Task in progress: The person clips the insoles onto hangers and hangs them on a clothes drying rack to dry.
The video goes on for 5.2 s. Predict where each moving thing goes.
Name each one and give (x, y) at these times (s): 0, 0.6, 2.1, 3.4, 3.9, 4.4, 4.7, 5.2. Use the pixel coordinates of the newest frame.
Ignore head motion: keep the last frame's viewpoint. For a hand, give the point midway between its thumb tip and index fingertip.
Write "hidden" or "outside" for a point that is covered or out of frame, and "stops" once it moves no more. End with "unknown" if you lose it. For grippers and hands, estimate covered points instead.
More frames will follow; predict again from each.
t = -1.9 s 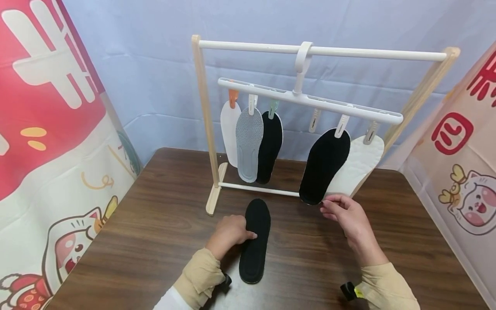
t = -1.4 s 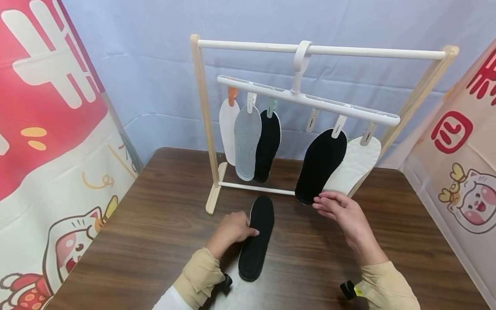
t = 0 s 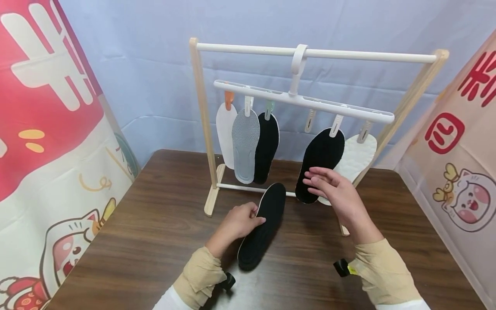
black insole: (263, 226) (265, 217) (276, 192) (282, 180) (286, 177) (287, 175) (288, 174) (292, 175)
left hand: (265, 218) (269, 208) (277, 187) (282, 176) (286, 173) (288, 171) stops
right hand: (315, 173) (315, 160) (318, 133) (318, 120) (317, 114) (316, 113) (317, 111) (319, 108)

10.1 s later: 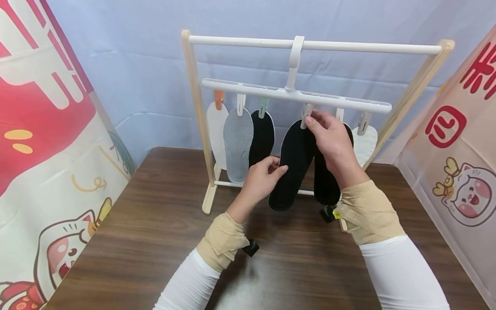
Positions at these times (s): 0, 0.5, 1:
right hand: (313, 113) (310, 128) (310, 147)

